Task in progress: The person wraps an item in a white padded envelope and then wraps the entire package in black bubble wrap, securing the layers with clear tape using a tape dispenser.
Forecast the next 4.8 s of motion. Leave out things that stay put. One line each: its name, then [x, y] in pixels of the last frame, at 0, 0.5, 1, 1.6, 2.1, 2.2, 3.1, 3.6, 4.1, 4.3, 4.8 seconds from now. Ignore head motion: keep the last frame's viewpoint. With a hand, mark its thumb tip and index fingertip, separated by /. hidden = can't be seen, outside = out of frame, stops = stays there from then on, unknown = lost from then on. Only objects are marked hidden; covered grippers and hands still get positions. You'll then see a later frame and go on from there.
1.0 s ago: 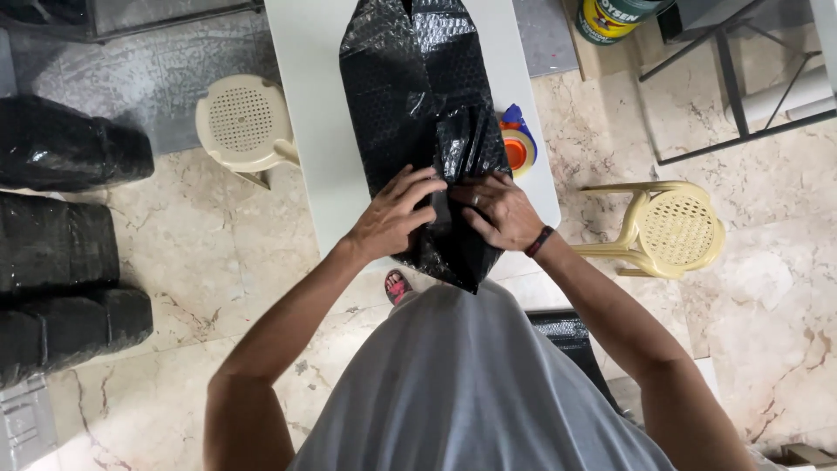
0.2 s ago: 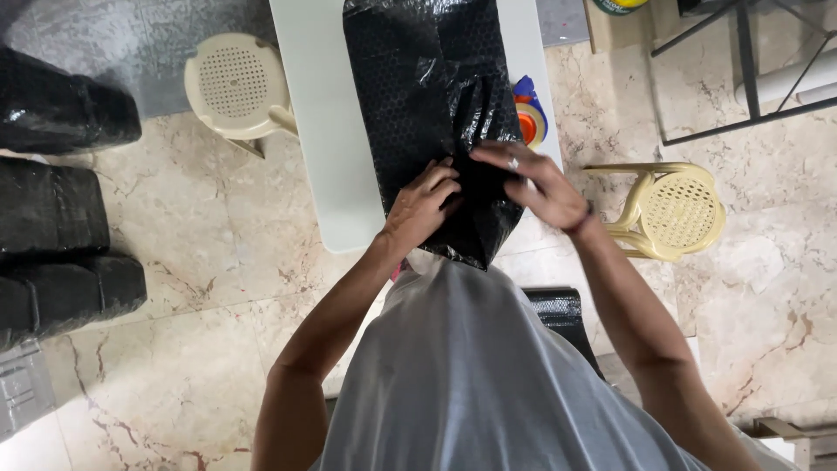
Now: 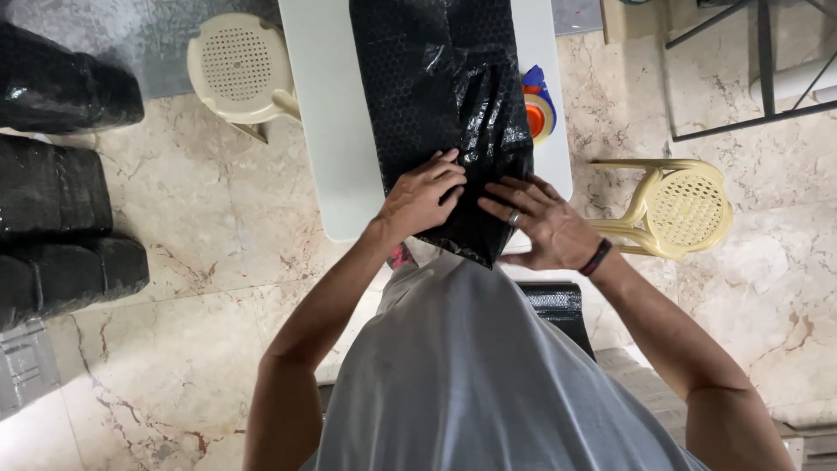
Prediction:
black bubble-wrapped package: [447, 105] [443, 107] [439, 96] [443, 91] [438, 75] [440, 69] [435, 44] [435, 44] [438, 31] [435, 49] [437, 53]
left hand: [462, 187]/[467, 184] [453, 195]/[462, 183] [454, 222]/[456, 199] [459, 154]/[438, 152] [453, 129]/[431, 141] [451, 122]/[428, 136] [455, 127]/[432, 119] [456, 125]/[431, 129] outside outside outside
right hand: [494, 254]/[480, 200] [483, 248]/[477, 222] [483, 222]/[486, 214] [462, 162]/[486, 162] [464, 143]/[461, 144] [464, 145]/[462, 140] [464, 80]/[460, 82] [454, 96]/[459, 100] [443, 8]/outside [434, 10]/outside [436, 7]/outside

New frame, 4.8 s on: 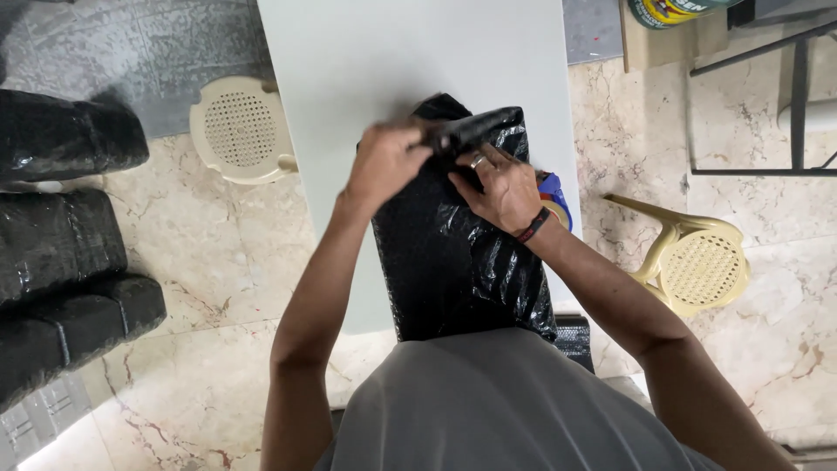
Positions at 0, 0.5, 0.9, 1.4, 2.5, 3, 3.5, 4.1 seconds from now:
black bubble-wrapped package: [455, 233] [455, 229] [455, 227] [457, 237] [455, 257] [446, 265] [443, 271] [456, 290]
blue and orange tape dispenser: [553, 203] [553, 203] [553, 203] [553, 203] [522, 208] [495, 222] [470, 235] [492, 410]
left hand: [442, 153]/[439, 148] [440, 166]/[464, 151] [455, 219]/[471, 191] [470, 301]/[462, 209] [471, 293]/[454, 215] [476, 301]/[458, 219] [469, 295]/[448, 230] [467, 284]/[448, 221]
right hand: [454, 179]/[462, 170] [461, 168]/[469, 162] [470, 299]/[495, 288] [510, 292]/[511, 272] [523, 213]/[537, 164] unknown

